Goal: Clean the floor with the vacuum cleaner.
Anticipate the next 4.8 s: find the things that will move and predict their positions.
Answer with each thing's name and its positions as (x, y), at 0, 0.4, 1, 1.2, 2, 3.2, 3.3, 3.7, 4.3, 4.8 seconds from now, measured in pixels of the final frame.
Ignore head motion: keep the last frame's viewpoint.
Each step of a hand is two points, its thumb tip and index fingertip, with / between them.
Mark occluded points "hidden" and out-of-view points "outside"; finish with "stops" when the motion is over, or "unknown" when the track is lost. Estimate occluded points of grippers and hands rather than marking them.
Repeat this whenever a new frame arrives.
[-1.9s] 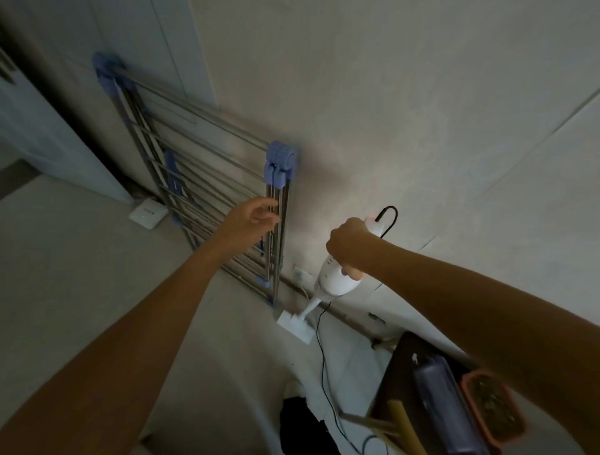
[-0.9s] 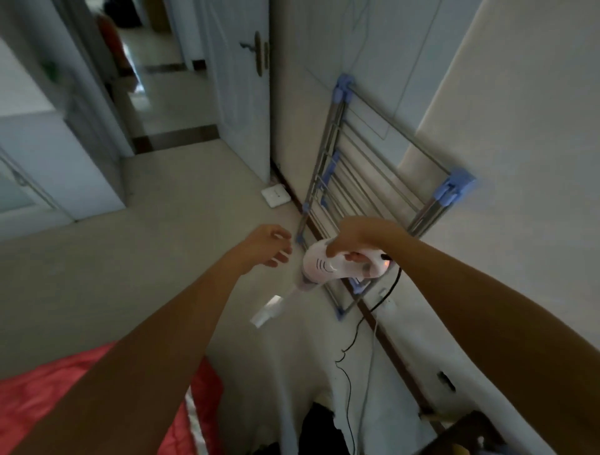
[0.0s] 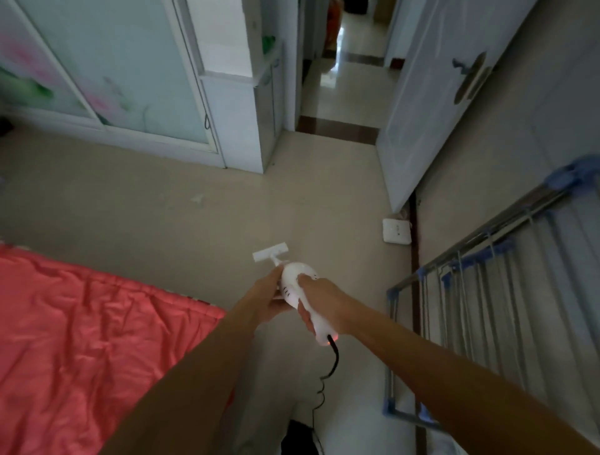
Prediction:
white corded stick vacuum cleaner: (294, 280) (284, 283) (278, 278) (272, 274) (237, 234) (220, 156) (216, 152) (213, 134) (203, 120) (189, 118)
left hand: (284, 267)/(296, 277) (275, 273)/(286, 281) (268, 280)/(274, 282) (264, 277)/(271, 276) (232, 237)/(238, 234) (214, 160)/(219, 163) (211, 155)/(217, 159) (208, 140)/(211, 144) (199, 127)/(204, 132) (185, 124)/(188, 129)
right hand: (300, 281)/(298, 303) (291, 281)/(291, 293) (283, 278)/(284, 287) (278, 277)/(277, 281) (238, 229)/(234, 238) (220, 145)/(221, 157) (218, 142)/(218, 153) (215, 123)/(216, 132) (205, 107)/(207, 110) (189, 104)/(194, 115)

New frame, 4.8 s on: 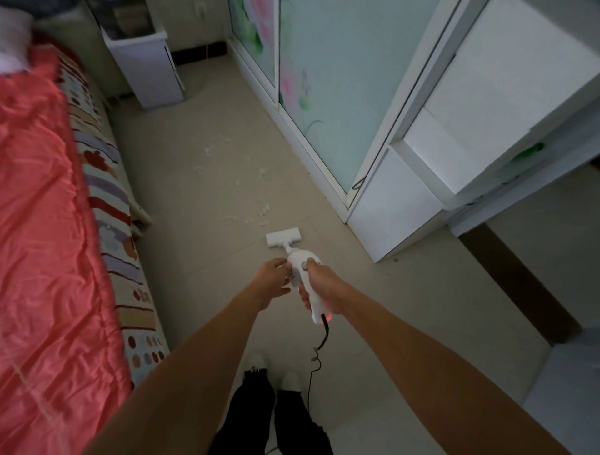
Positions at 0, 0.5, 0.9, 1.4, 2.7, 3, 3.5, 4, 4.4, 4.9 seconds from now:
white corded stick vacuum cleaner: (300, 263) (288, 280) (271, 314) (244, 400) (243, 226) (233, 187) (237, 147) (245, 108) (239, 93) (222, 70)
left hand: (289, 266)/(293, 264) (278, 281)/(279, 280) (261, 313)/(263, 312) (236, 385)/(241, 382) (237, 229)/(243, 231) (229, 193)/(234, 197) (228, 151)/(235, 156) (238, 112)/(242, 119) (232, 98)/(238, 105) (216, 74)/(219, 81)
right hand: (308, 263)/(300, 283) (296, 286)/(288, 306) (279, 319)/(272, 348) (243, 421)/outside (244, 223)/(234, 242) (232, 183)/(223, 197) (237, 142)/(231, 161) (246, 101)/(244, 121) (239, 85)/(236, 101) (222, 68)/(218, 79)

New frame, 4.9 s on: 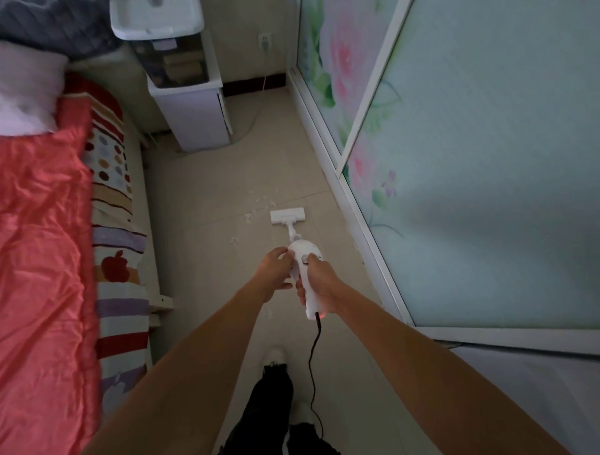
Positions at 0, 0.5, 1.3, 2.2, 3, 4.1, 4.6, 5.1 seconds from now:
white corded stick vacuum cleaner: (302, 251) (291, 261) (298, 423) outside outside outside outside outside
left hand: (291, 253)/(293, 253) (280, 262)/(281, 260) (286, 424)/(286, 409) outside outside outside outside outside/(157, 438)
right hand: (305, 260)/(295, 276) (293, 270)/(282, 285) (303, 447)/outside outside outside outside outside outside

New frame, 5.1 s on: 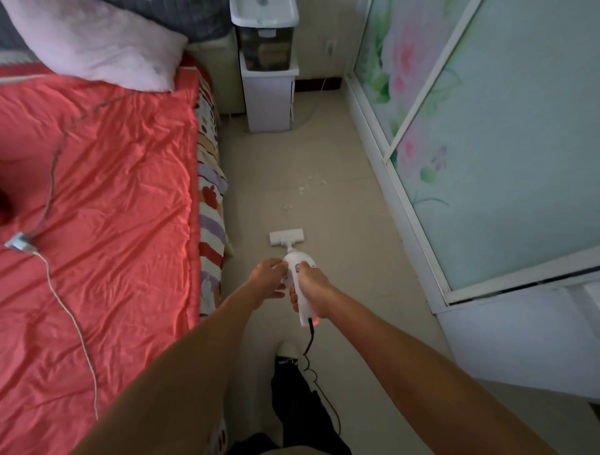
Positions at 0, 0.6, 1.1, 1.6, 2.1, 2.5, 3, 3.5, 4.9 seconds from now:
white corded stick vacuum cleaner: (296, 262) (282, 186) (273, 142) (288, 132) (306, 106) (316, 95) (329, 99) (326, 114) (267, 191)
left hand: (284, 264)/(287, 264) (272, 191)/(275, 195) (263, 144)/(265, 150) (279, 132)/(281, 138) (295, 109)/(296, 113) (307, 97)/(307, 102) (320, 101)/(320, 106) (318, 116)/(319, 121) (257, 198)/(262, 202)
right hand: (299, 267)/(291, 285) (284, 187)/(275, 200) (276, 139)/(259, 147) (291, 128)/(278, 140) (309, 101)/(299, 116) (321, 89)/(312, 105) (335, 89)/(328, 109) (330, 110)/(323, 119) (272, 187)/(263, 203)

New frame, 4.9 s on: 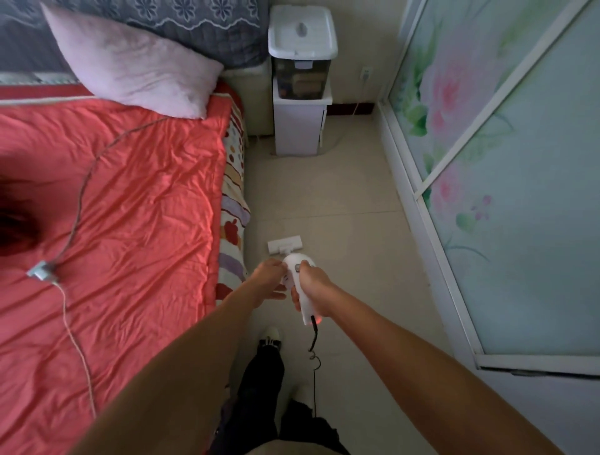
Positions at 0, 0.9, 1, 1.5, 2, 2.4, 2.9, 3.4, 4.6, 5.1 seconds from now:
white corded stick vacuum cleaner: (295, 264) (269, 187) (269, 181) (276, 198) (300, 273) (326, 320) (355, 334) (338, 286) (324, 316) (344, 445)
left hand: (284, 267)/(288, 269) (258, 191)/(263, 195) (258, 185)/(263, 189) (265, 204)/(269, 207) (287, 281)/(291, 281) (312, 324)/(313, 320) (340, 334)/(337, 331) (325, 287)/(325, 285) (311, 315)/(313, 311) (327, 445)/(330, 437)
right hand: (302, 265)/(292, 286) (271, 184)/(266, 205) (271, 178)/(268, 199) (280, 197)/(275, 218) (305, 276)/(298, 299) (335, 325)/(324, 348) (365, 343)/(348, 360) (343, 294)/(328, 310) (325, 327)/(315, 335) outside

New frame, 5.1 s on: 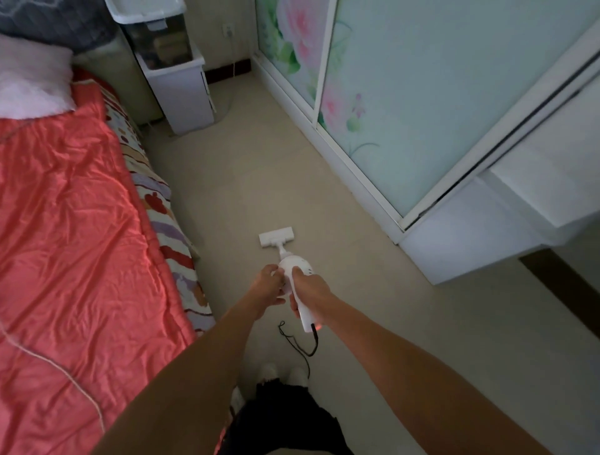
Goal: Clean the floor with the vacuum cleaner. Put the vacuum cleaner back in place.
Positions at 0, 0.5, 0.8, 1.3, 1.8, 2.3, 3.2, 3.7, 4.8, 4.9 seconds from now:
white corded stick vacuum cleaner: (293, 265) (308, 300) (316, 304) (341, 279) (419, 274) (546, 314) outside hidden hidden hidden
left hand: (282, 271)/(285, 271) (297, 303)/(297, 303) (303, 306)/(304, 305) (326, 285)/(326, 278) (380, 288)/(388, 264) (532, 349)/(558, 285) outside unknown
right hand: (296, 268)/(294, 285) (312, 310)/(308, 327) (318, 314)/(316, 330) (345, 296)/(343, 303) (443, 306)/(452, 311) (586, 339)/outside outside unknown

